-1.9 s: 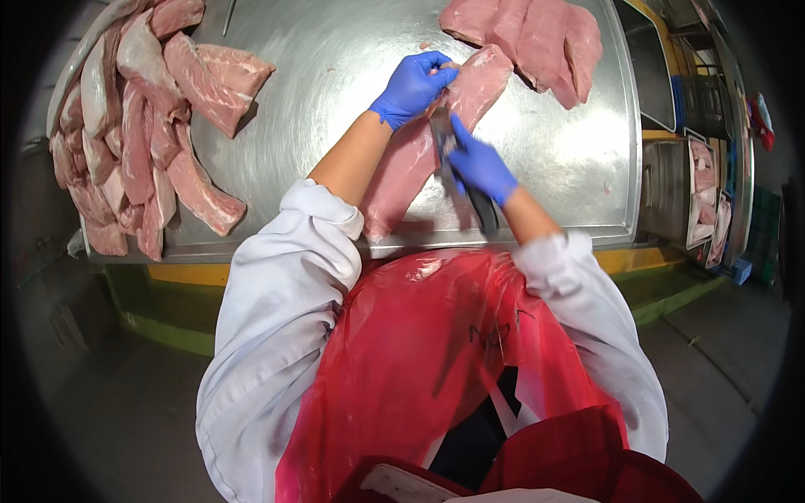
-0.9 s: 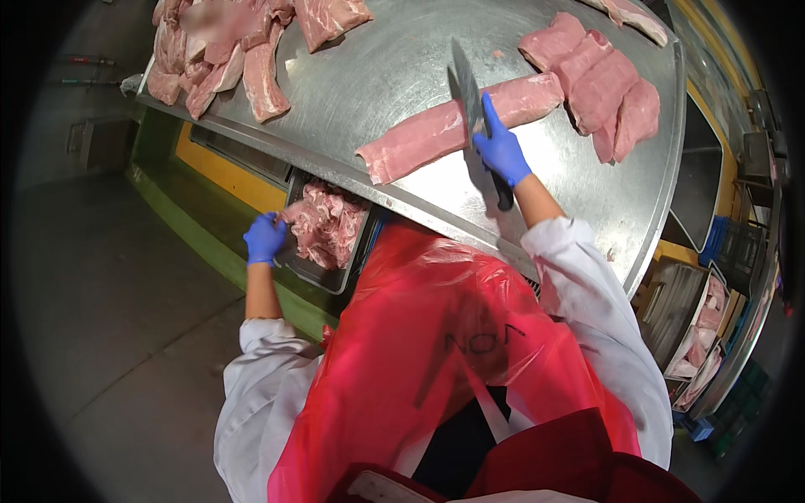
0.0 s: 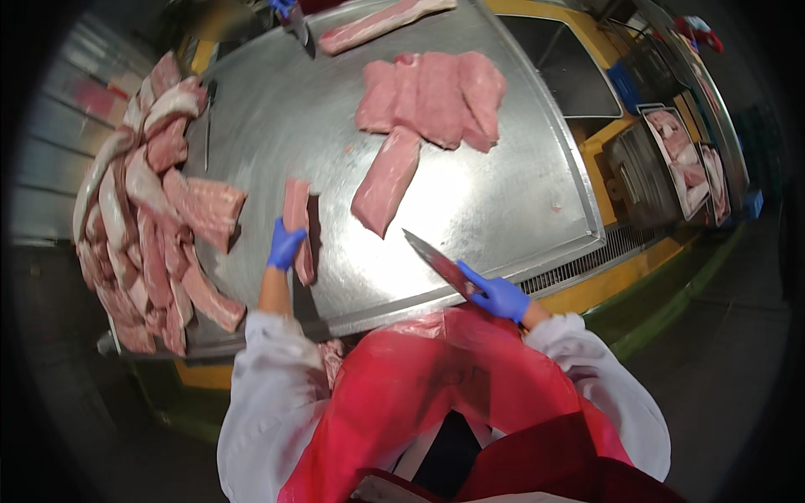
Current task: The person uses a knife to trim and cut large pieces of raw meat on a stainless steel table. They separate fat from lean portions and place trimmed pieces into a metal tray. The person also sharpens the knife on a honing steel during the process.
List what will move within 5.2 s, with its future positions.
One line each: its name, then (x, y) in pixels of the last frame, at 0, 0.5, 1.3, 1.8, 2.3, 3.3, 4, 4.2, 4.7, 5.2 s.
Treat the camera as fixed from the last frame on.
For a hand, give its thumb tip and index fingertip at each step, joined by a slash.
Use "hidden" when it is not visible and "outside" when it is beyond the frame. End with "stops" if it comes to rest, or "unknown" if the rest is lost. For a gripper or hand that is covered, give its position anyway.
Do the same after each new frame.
large knife with black handle: (459, 278) (557, 222) (544, 166) (585, 67) (607, 172) (600, 203) (486, 187) (486, 180) stops
lean pork loin half: (298, 229) (510, 17) (565, 66) hidden hidden hidden hidden hidden hidden hidden
bunch of lean pork pieces: (431, 98) (431, 98) (436, 111) (508, 74) (552, 86) stops
left hand: (305, 230)/(293, 213) (490, 4)/outside (421, 128)/(395, 108) (522, 93)/(491, 69) (382, 220)/(357, 178) (511, 20)/(511, 22) (267, 297)/(256, 302) (231, 292)/(210, 309) (212, 185)/(190, 182) (229, 153)/(217, 142)
right hand: (473, 294)/(463, 262) (560, 248)/(570, 215) (543, 181)/(540, 170) (579, 70)/(580, 68) (601, 183)/(601, 176) (592, 217)/(594, 210) (494, 200)/(489, 189) (488, 193)/(486, 185) (484, 188)/(485, 183) (481, 189)/(483, 188)

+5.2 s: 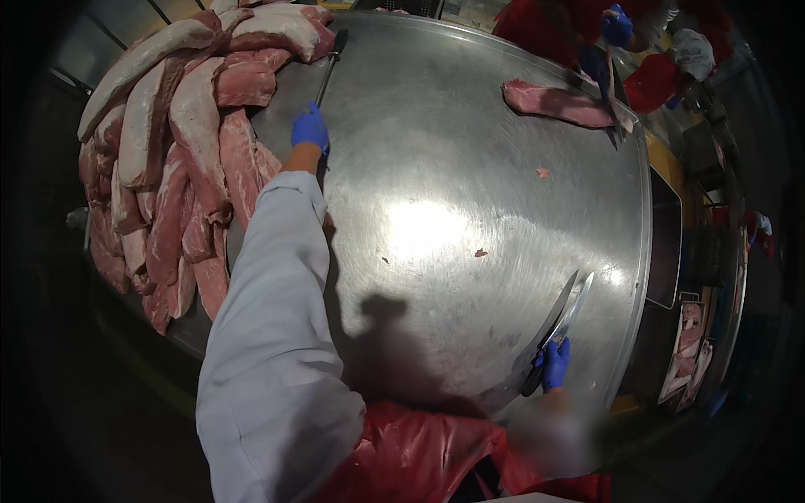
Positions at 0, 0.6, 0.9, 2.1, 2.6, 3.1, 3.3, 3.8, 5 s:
large knife with black handle: (560, 331) (549, 343) (504, 411) (614, 377) (582, 401) (593, 423) (584, 420) (548, 391) (566, 377)
honing steel with black handle: (328, 73) (494, 295) (511, 358) (616, 415) (595, 398) (613, 266) (632, 283) stops
long pork loin with fat cap: (211, 279) (211, 279) (211, 279) (211, 279) (211, 279) (211, 279) (211, 279) (223, 276) (440, 484)
left hand: (319, 132)/(310, 108) (446, 300)/(440, 288) (458, 383)/(444, 371) (528, 441)/(532, 432) (534, 409)/(530, 400) (595, 295)/(585, 277) (572, 324)/(573, 295) (236, 286)/(207, 282) outside/(424, 444)
right hand: (551, 340)/(553, 340) (534, 360)/(543, 346) (511, 425)/(517, 395) (603, 401)/(603, 396) (582, 413)/(573, 417) (584, 438)/(578, 438) (576, 434)/(568, 435) (546, 404)/(537, 404) (560, 393)/(554, 393)

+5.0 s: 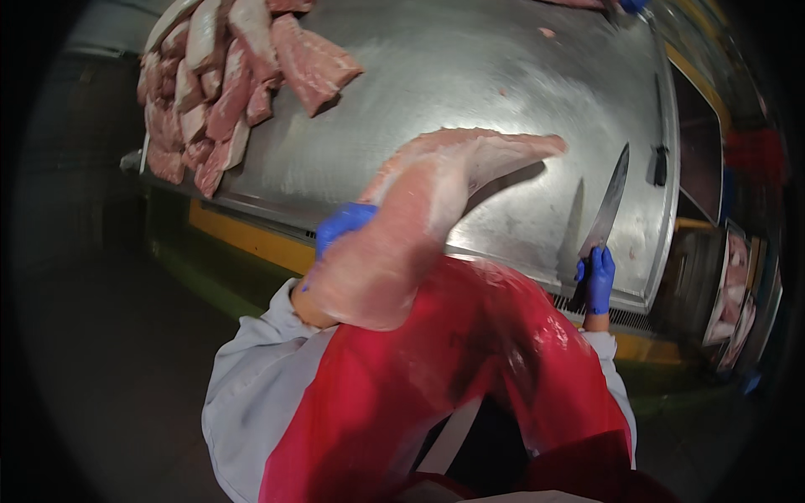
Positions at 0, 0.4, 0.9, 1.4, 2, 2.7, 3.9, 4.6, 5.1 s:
large knife with black handle: (601, 229) (637, 267) (624, 279) (588, 200) (545, 93) (539, 132) (581, 324) (624, 285) (487, 179)
long pork loin with fat cap: (421, 201) (565, 167) (523, 135) (515, 129) (515, 129) (515, 129) (506, 125) (499, 172) (499, 172)
thin strip of pork: hidden hidden hidden hidden hidden hidden hidden (558, 219) (487, 153)
left hand: (371, 210)/(411, 167) (527, 127)/(524, 108) (543, 124)/(523, 88) (519, 61)/(511, 32) (529, 65)/(532, 47) (510, 127)/(517, 98) (516, 129)/(524, 114) (519, 236)/(529, 217) (488, 149)/(492, 155)
right hand: (595, 248)/(589, 249) (629, 279)/(624, 279) (616, 297)/(611, 292) (587, 211)/(582, 204) (541, 72)/(546, 64) (539, 131)/(547, 106) (574, 341)/(595, 312) (618, 302)/(637, 273) (490, 187)/(495, 150)

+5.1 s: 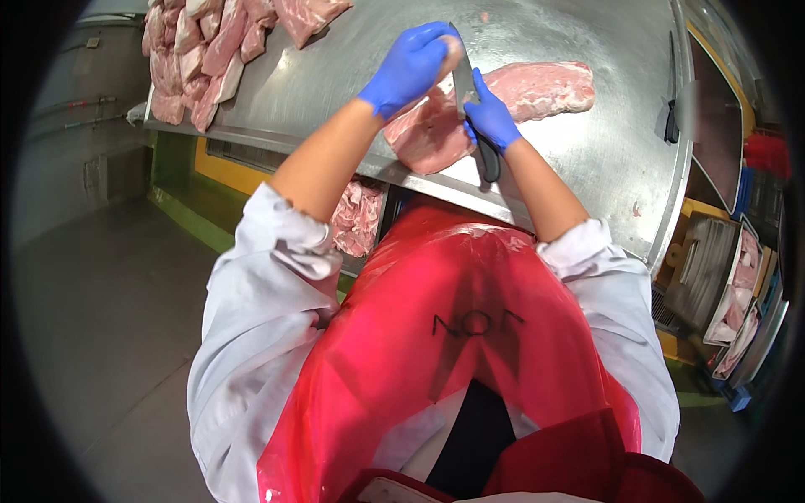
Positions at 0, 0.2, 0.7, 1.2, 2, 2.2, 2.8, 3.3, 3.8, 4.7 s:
large knife with black handle: (469, 103) (459, 168) (431, 176) (473, 119) (413, 140) (426, 182) (506, 135) (526, 68) (539, 48) (485, 52)
long pork loin with fat cap: (491, 103) (491, 103) (491, 103) (491, 103) (491, 103) (491, 103) (491, 103) (491, 103) (473, 108) (510, 108)
thin strip of pork: (449, 55) (453, 44) (228, 106) hidden hidden hidden hidden hidden hidden hidden
ragged pork trimming: hidden hidden (319, 157) (319, 157) (373, 150) (327, 138) hidden hidden hidden hidden
small pork scrap: hidden hidden hidden hidden hidden (381, 104) (381, 104) (348, 122) hidden hidden
left hand: (448, 50)/(456, 58) (451, 41)/(456, 38) (203, 83)/(212, 63) (331, 156)/(320, 125) (386, 118)/(384, 100) (342, 105)/(338, 91) (327, 184)/(331, 160) (354, 127)/(353, 122) (421, 165)/(412, 129) (419, 113)/(406, 88)
right hand: (471, 110)/(479, 75) (458, 159)/(458, 120) (428, 180)/(431, 141) (469, 127)/(475, 86) (414, 146)/(410, 113) (428, 180)/(412, 144) (513, 147)/(505, 104) (526, 78)/(529, 41) (541, 62)/(539, 26) (492, 58)/(473, 29)

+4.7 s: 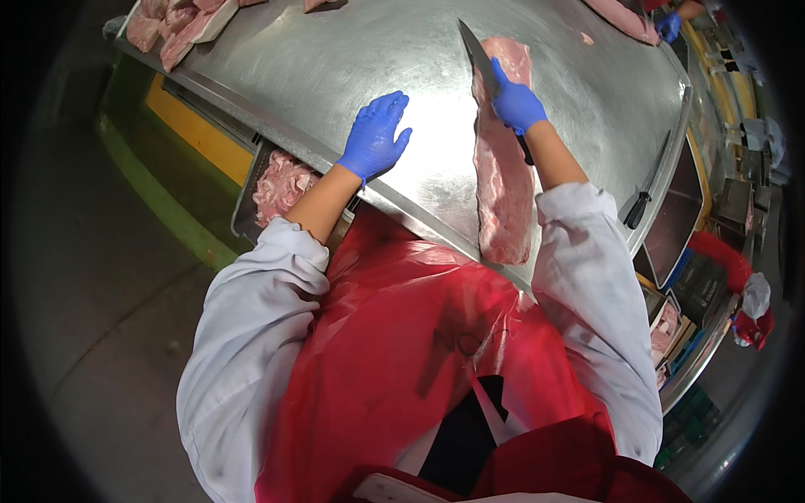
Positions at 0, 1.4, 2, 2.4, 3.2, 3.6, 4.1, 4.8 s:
large knife with black handle: (496, 91) (506, 129) (526, 171) (539, 200) (539, 228) (545, 245) (523, 248) (511, 286)
long strip of pork fat: hidden hidden (471, 122) (482, 132) (483, 149) (483, 162) (477, 201) (477, 403)
left hand: (408, 130)/(405, 99) (469, 120)/(462, 125) (472, 111)/(469, 113) (488, 110)/(482, 112) (495, 110)/(488, 108) (487, 115)/(482, 113) (470, 142)/(467, 133) (437, 407)/(477, 360)
right hand: (501, 100)/(495, 63) (511, 149)/(517, 108) (533, 183)/(512, 147) (543, 209)/(525, 174) (549, 237)/(525, 203) (554, 252)/(529, 221) (537, 260)/(514, 231) (524, 292)/(504, 263)

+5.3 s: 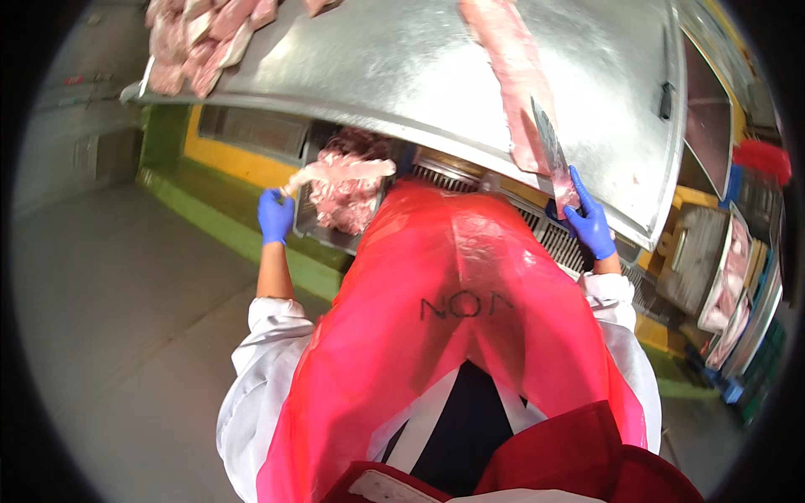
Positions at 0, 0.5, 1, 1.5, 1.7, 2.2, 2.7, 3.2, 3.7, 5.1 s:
large knife with black handle: (563, 186) (636, 237) (621, 169) (579, 39) (577, 77) (607, 112) (574, 63) (551, 45) (559, 41) (553, 137)
long pork loin with fat cap: (518, 75) (522, 84) (536, 68) (528, 94) (524, 96) (523, 95) (515, 93) stops
strip of fatty membrane: hidden hidden hidden hidden hidden (533, 16) (524, 19) (534, 24) (561, 26) outside
left hand: (289, 182)/(285, 176) (515, 85)/(541, 59) (533, 106)/(519, 66) (510, 129)/(506, 84) (482, 102)/(473, 63) (529, 19)/(514, 17) (524, 19)/(523, 24) (539, 19)/(533, 23) (566, 17)/(560, 20) outside
right hand: (570, 211)/(577, 171) (628, 257)/(649, 229) (621, 175)/(636, 149) (578, 42)/(585, 29) (578, 68)/(581, 52) (603, 115)/(610, 90) (575, 65)/(587, 47) (555, 49)/(552, 27) (561, 52)/(556, 26) (562, 145)/(547, 113)

